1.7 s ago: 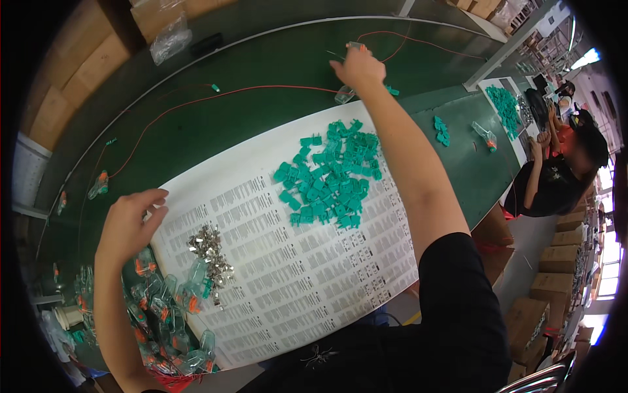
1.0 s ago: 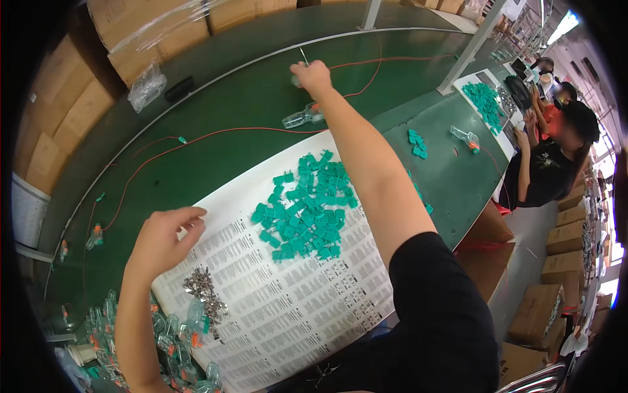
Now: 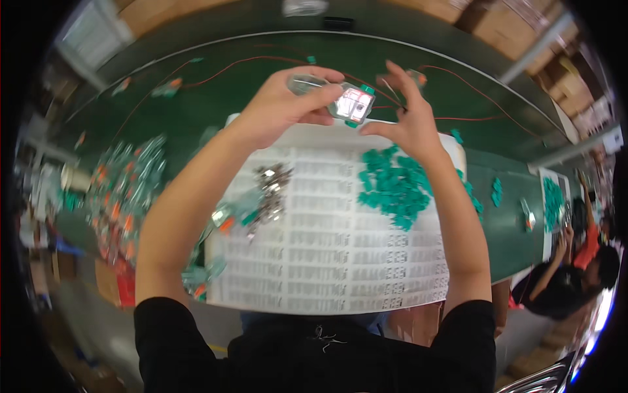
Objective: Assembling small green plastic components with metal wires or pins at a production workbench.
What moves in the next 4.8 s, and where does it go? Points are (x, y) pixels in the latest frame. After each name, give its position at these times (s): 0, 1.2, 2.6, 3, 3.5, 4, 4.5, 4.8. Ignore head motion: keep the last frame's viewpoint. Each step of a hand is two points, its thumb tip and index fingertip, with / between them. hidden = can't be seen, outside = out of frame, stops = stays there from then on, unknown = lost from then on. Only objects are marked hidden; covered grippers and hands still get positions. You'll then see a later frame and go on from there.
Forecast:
small black-handled screwdriver: (391, 91) hidden hidden hidden (367, 223) (408, 223) (389, 245) (327, 207)
clear plastic housing with orange insert: (337, 97) (237, 210) stops
thin red and black wire: hidden (295, 323) (294, 276) (311, 287) (317, 292) (320, 295) (320, 299) (316, 299)
bunch of green plastic connectors: hidden hidden hidden hidden hidden (377, 197) (333, 241) (333, 241)
bunch of silver metal clips: hidden hidden (289, 202) (323, 207) stops
left hand: (329, 86)/(330, 78) (265, 203)/(289, 212) (214, 199)/(227, 199) (288, 218)/(290, 219) (307, 231)/(304, 229) (305, 229)/(302, 227) (302, 227)/(299, 225) (294, 219)/(291, 219)
right hand: (365, 118)/(374, 86) (276, 279)/(264, 277) (302, 214)/(295, 205) (348, 220)/(345, 211) (347, 218)/(345, 208) (396, 211)/(391, 195) (374, 234)/(371, 220) (333, 214)/(330, 207)

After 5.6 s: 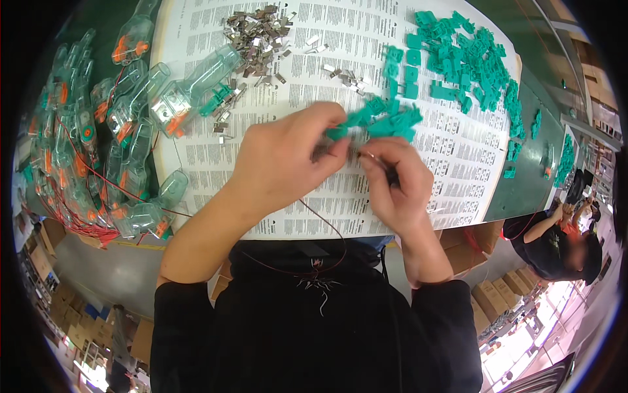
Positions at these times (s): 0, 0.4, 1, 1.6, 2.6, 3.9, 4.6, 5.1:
small black-handled screwdriver: (383, 165) (442, 116) (375, 101) (376, 107) (384, 109) (393, 118) (351, 147) (338, 141)
small silver metal clip: (360, 154) (407, 109) (342, 120) (350, 129) (346, 128) (346, 137) (335, 148) (332, 147)
left hand: (336, 141)/(332, 117) (314, 130)/(311, 112) (310, 126)/(307, 121) (326, 142)/(319, 136) (325, 140)/(316, 138) (336, 140)/(344, 124) (310, 147)/(318, 141) (312, 149)/(311, 146)
right hand: (366, 154)/(369, 145) (405, 114)/(412, 101) (356, 117)/(341, 105) (363, 126)/(348, 114) (356, 129)/(348, 116) (351, 144)/(361, 121) (344, 154)/(350, 148) (341, 148)/(343, 142)

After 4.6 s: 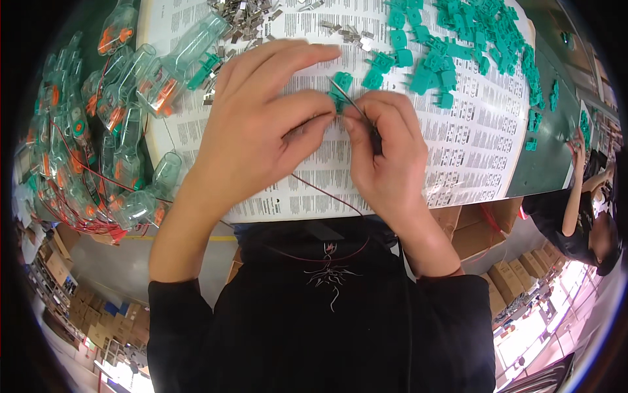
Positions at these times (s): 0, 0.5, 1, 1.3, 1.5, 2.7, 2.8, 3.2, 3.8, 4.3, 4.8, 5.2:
small black-handled screwdriver: (359, 112) (344, 107) (375, 116) (361, 95) (358, 98) (348, 100) (347, 98) (349, 96) (359, 127) (361, 130) (321, 107) (359, 97)
thin red and black wire: (361, 214) (360, 214) (361, 216) (366, 220) (366, 219) (367, 222) (366, 222) (362, 224) (363, 226) (362, 225) (361, 224) (347, 209)
small green plastic connector: (341, 89) (335, 90) (332, 91) (323, 99) (324, 101) (316, 105) (315, 104) (317, 102) (316, 100) (315, 98) (314, 97) (327, 102)
small silver metal clip: (341, 114) (338, 114) (335, 112) (333, 114) (332, 116) (325, 121) (325, 119) (322, 121) (321, 120) hidden hidden hidden
left hand: (312, 114)/(320, 106) (315, 118)/(313, 113) (310, 119)/(307, 119) (310, 131)/(299, 137) (306, 130)/(296, 136) (301, 134)/(296, 129) (301, 134)/(294, 132) (298, 127)/(293, 126) (298, 125)/(292, 123) unknown
right hand: (352, 120)/(358, 113) (348, 115)/(350, 107) (345, 115)/(351, 107) (346, 118)/(349, 112) (343, 122)/(347, 115) (338, 125)/(347, 120) (336, 125)/(347, 121) (358, 118)/(355, 104) (367, 133)/(359, 121) (365, 134)/(357, 123) (357, 137)/(354, 139) (351, 125)/(353, 124)

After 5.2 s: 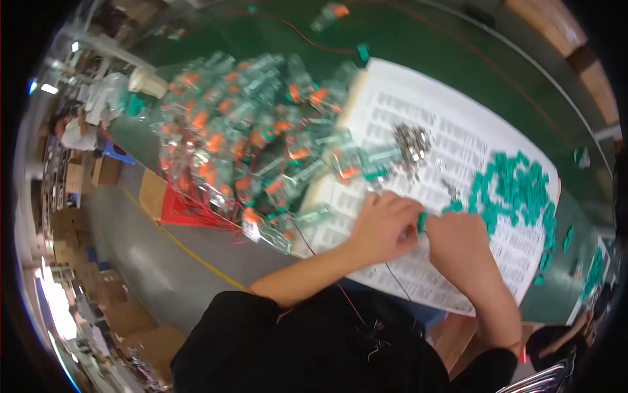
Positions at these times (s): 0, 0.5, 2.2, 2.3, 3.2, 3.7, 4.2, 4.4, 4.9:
small black-handled screwdriver: (442, 225) (460, 227) (457, 226) (458, 227) (471, 213) (443, 227) (443, 226) (446, 224) (463, 231)
thin red and black wire: (406, 294) (427, 295) (427, 295) (427, 295) (432, 301) (420, 305) stops
small green plastic connector: (423, 222) (450, 203) (450, 203) (450, 203) (438, 186) (424, 212) (425, 212) (425, 212) (428, 229)
left hand: (409, 234)/(413, 221) (416, 298)/(427, 291) (301, 74)/(279, 80) (299, 76)/(276, 80) (436, 194)/(437, 177) (413, 221)/(421, 206) (408, 222)/(417, 211) (411, 220)/(419, 212) (415, 236)/(417, 222)
right hand: (435, 238)/(437, 238) (459, 233)/(458, 229) (462, 233)/(461, 228) (461, 234)/(460, 229) (454, 212)/(464, 201) (430, 230)/(439, 215) (429, 230)/(433, 219) (431, 229)/(437, 217) (432, 244)/(438, 231)

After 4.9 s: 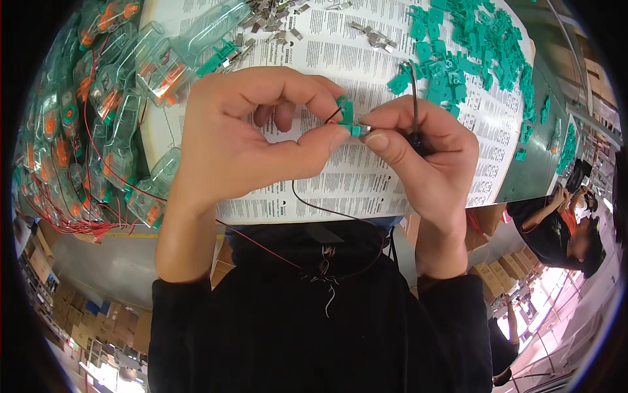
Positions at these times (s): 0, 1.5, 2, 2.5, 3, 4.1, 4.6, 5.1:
small black-handled screwdriver: (415, 112) (358, 133) (393, 127) (398, 42) (416, 49) (374, 82) (372, 81) (369, 79)
small green plastic connector: (347, 117) (343, 109) (341, 109) (334, 99) stops
small silver metal clip: hidden hidden hidden (376, 48) (391, 58) (348, 102) stops
left hand: (325, 141)/(319, 116) (319, 135)/(321, 130) (318, 133)/(320, 128) (319, 124)/(320, 119) (329, 120)/(325, 116) stops
right hand: (363, 143)/(366, 118) (403, 164)/(373, 134) (420, 144)/(407, 124) (392, 54)/(396, 42) (397, 60)/(404, 44) (355, 99)/(352, 84) (354, 99)/(350, 85) (352, 97)/(347, 85)

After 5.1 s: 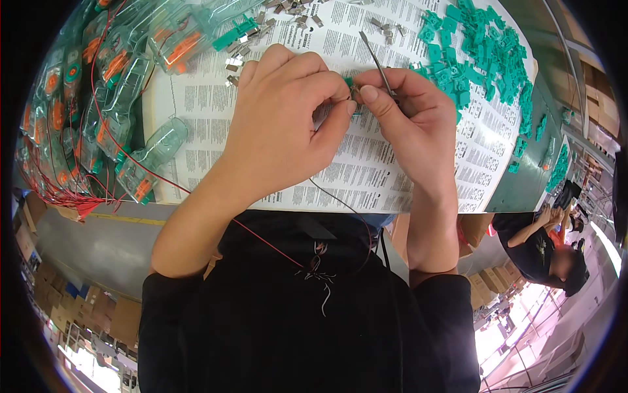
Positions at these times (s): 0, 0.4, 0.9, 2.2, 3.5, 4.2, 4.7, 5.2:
small black-handled screwdriver: (382, 76) (382, 77) (381, 77) (380, 79) (383, 89) (368, 110) (357, 114) (358, 111)
small green plastic connector: (350, 88) (350, 88) (350, 88) (350, 88) (336, 87) (339, 94) (331, 102) (332, 101)
small silver metal clip: (356, 94) (357, 95) (356, 97) (352, 96) (355, 103) (348, 114) (341, 114) (341, 114)
left hand: (340, 108)/(334, 105) (340, 110)/(335, 107) (340, 111)/(335, 105) (341, 115)/(328, 110) (330, 106)/(342, 95) (328, 115)/(331, 105) (319, 116)/(325, 89) (320, 119)/(323, 88)
right hand: (363, 91)/(359, 79) (364, 92)/(359, 80) (364, 92)/(358, 82) (360, 96)/(357, 82) (359, 106)/(371, 88) (359, 116)/(361, 107) (349, 114)/(353, 107) (348, 113)/(351, 106)

